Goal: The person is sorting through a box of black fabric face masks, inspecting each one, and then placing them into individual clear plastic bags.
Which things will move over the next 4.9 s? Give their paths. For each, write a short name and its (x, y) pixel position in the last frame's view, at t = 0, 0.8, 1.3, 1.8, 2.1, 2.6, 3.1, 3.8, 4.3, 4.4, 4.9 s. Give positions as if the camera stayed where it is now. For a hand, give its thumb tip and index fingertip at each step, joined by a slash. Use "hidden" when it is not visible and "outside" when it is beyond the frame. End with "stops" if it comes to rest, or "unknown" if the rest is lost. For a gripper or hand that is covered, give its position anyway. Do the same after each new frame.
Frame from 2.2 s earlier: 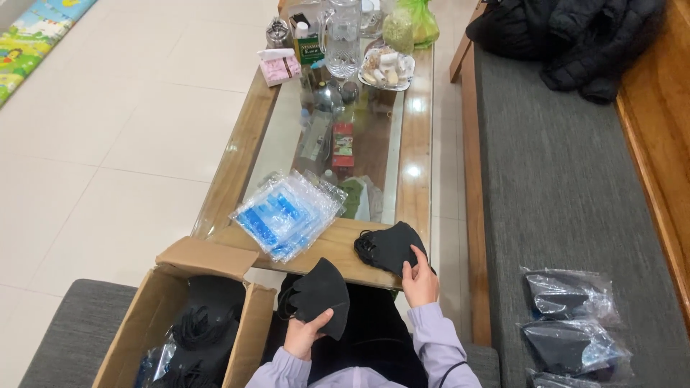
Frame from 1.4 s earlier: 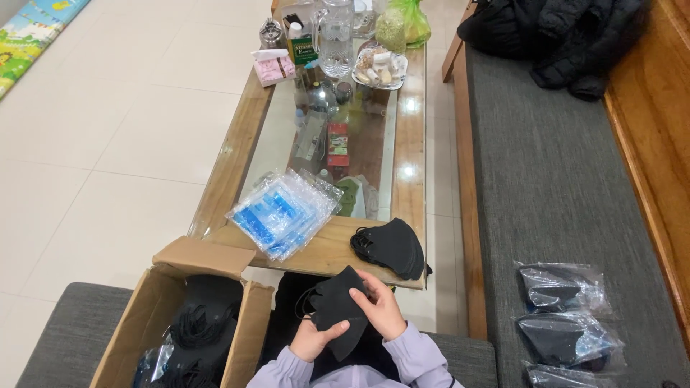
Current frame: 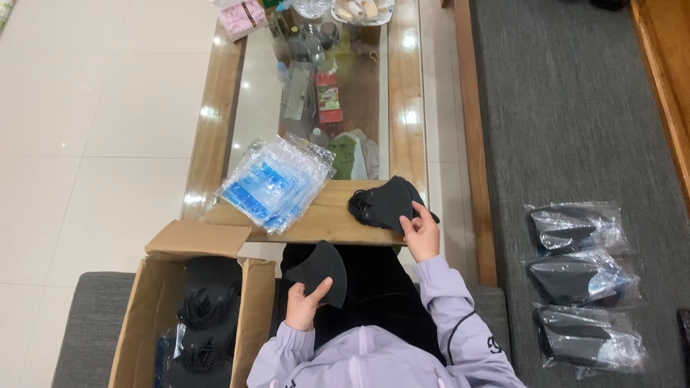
stack of black face masks: (386, 206) (386, 206) (386, 206) (386, 206) (386, 206) (387, 203) (372, 218) (369, 222) (375, 219) stops
small bunch of black face masks: (321, 275) (328, 270) (327, 269) (385, 199) hidden hidden hidden hidden hidden hidden hidden
left hand: (330, 280)/(325, 281) (336, 277)/(333, 276) (337, 274)/(334, 276) (331, 273)/(332, 274) (333, 273)/(334, 272) (338, 272)/(339, 270) (357, 238)/(351, 204) (354, 228)/(366, 199) (360, 227)/(371, 203) (362, 228)/(372, 200) (366, 230)/(378, 208)
right hand: (404, 218)/(412, 203) (402, 220)/(406, 202) (340, 273)/(345, 276) (393, 207)/(402, 194) (407, 205)/(415, 188) (397, 207)/(422, 185) (379, 224)/(393, 204) (377, 227)/(376, 207) (382, 226)/(383, 207) stops

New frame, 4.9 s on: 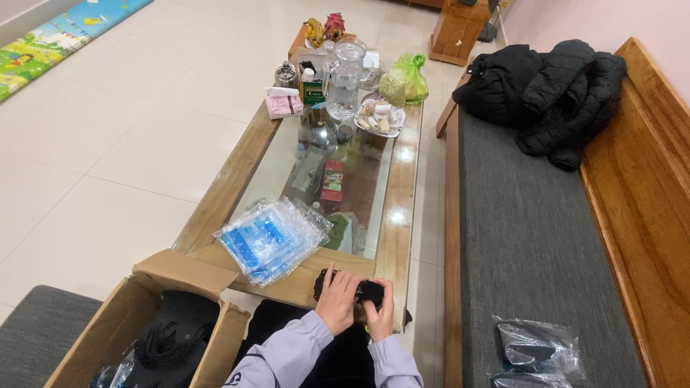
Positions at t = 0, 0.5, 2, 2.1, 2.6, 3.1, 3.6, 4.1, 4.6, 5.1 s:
stack of black face masks: (364, 291) (365, 295) (339, 308) (342, 301) (363, 277) (361, 277) (362, 277) (280, 275) (278, 272) (304, 291)
clear plastic bag with blue strip: hidden hidden hidden hidden (272, 235) (272, 235) (274, 234) (271, 227) (260, 181) (285, 206)
left hand: (350, 300)/(365, 281) (345, 305)/(365, 282) (326, 282)/(325, 286) (334, 271)/(320, 279) (275, 270)/(272, 241) (268, 255)/(270, 242) (258, 244)/(264, 230) (261, 238)/(270, 228) (222, 211)/(233, 200) (259, 236)/(264, 222)
right hand: (367, 300)/(371, 284) (368, 303)/(369, 287) (339, 316)/(346, 299) (340, 304)/(350, 292) (357, 279)/(369, 275) (359, 280)/(369, 273) (359, 281)/(369, 272) (274, 278)/(282, 238) (278, 270)/(290, 240) (311, 291)/(310, 262)

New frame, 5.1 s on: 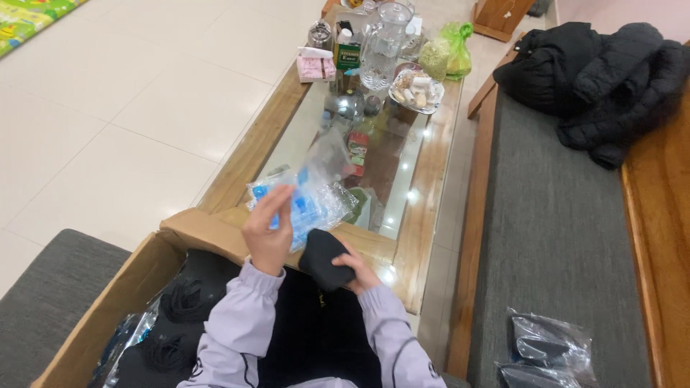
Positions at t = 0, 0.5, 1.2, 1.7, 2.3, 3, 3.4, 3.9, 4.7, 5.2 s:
stack of black face masks: (326, 260) (439, 290) (400, 272) (397, 277) (380, 281) (372, 283) (359, 315) (364, 298) (386, 267) (398, 276)
clear plastic bag with blue strip: (318, 172) (358, 254) (347, 252) (369, 238) (366, 264) (366, 277) (359, 312) (365, 294) (386, 266) (398, 276)
left hand: (289, 201)/(296, 187) (347, 288)/(350, 276) (363, 264)/(361, 264) (377, 274)/(375, 272) (364, 278)/(355, 262) (371, 303)/(374, 289) (350, 305)/(360, 281) (350, 286)/(355, 265) (378, 264)/(383, 248) (375, 272)/(377, 256)
right hand: (332, 261)/(332, 232) (438, 295)/(456, 282) (391, 276)/(407, 257) (390, 271)/(402, 256) (384, 279)/(394, 261) (382, 294)/(394, 274) (373, 314)/(377, 285) (367, 310)/(392, 276) (383, 275)/(400, 249) (379, 281)/(401, 254)

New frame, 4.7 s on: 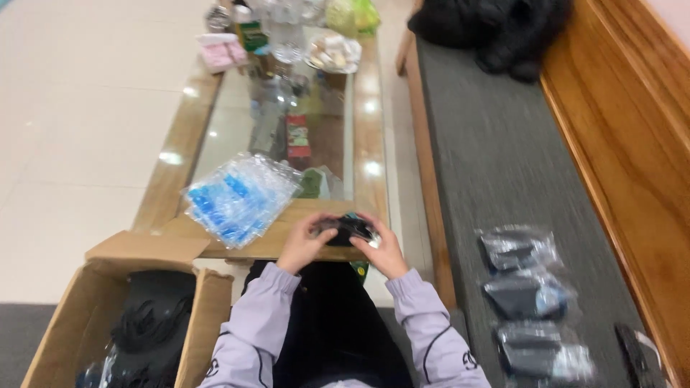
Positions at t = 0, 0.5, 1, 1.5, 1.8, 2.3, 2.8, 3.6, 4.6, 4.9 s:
stack of black face masks: (345, 230) (359, 234) (464, 260) (521, 306) (532, 307) (520, 302) hidden hidden hidden hidden
clear plastic bag with blue strip: (345, 228) (360, 234) (467, 259) (528, 304) (539, 306) (528, 300) hidden hidden hidden hidden
thick bundle of black face masks: (156, 307) (156, 307) (156, 307) (156, 307) (156, 307) (156, 307) (156, 307) (156, 307) (148, 287) (57, 286)
left hand: (340, 231)/(340, 215) (338, 239)/(336, 223) (317, 286)/(318, 274) (314, 288)/(315, 277) (314, 288)/(315, 277) (305, 303)/(309, 292) (135, 351)/(125, 329) (142, 276)/(130, 281) (136, 270)/(121, 283) (19, 278)/(37, 272)
right hand: (347, 240)/(357, 210) (345, 247)/(359, 214) (464, 262)/(476, 264) (518, 315)/(527, 323) (531, 315)/(557, 331) (457, 262)/(473, 255) (334, 258)/(343, 230) stops

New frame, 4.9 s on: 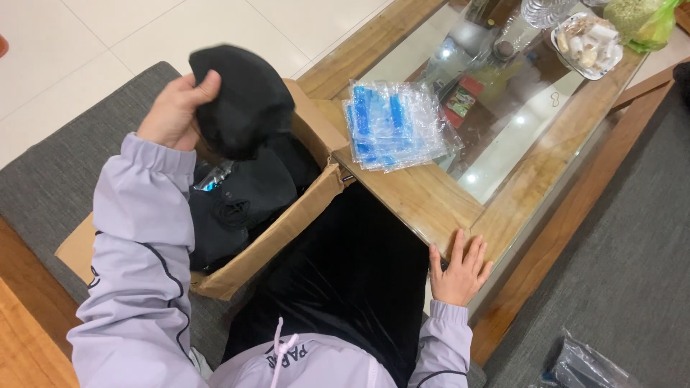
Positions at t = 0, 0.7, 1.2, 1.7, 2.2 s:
thick bundle of black face masks: (243, 101) (416, 232) (450, 223) (455, 222) (399, 230)
left hand: (224, 73)/(232, 77) (415, 230)/(413, 208) (447, 226)/(464, 208) (424, 245)/(423, 222) (407, 243)/(407, 240)
right hand: (431, 248)/(460, 231) (418, 261)/(459, 225) (450, 237)/(464, 219) (453, 235)/(465, 227) (414, 246)/(435, 232)

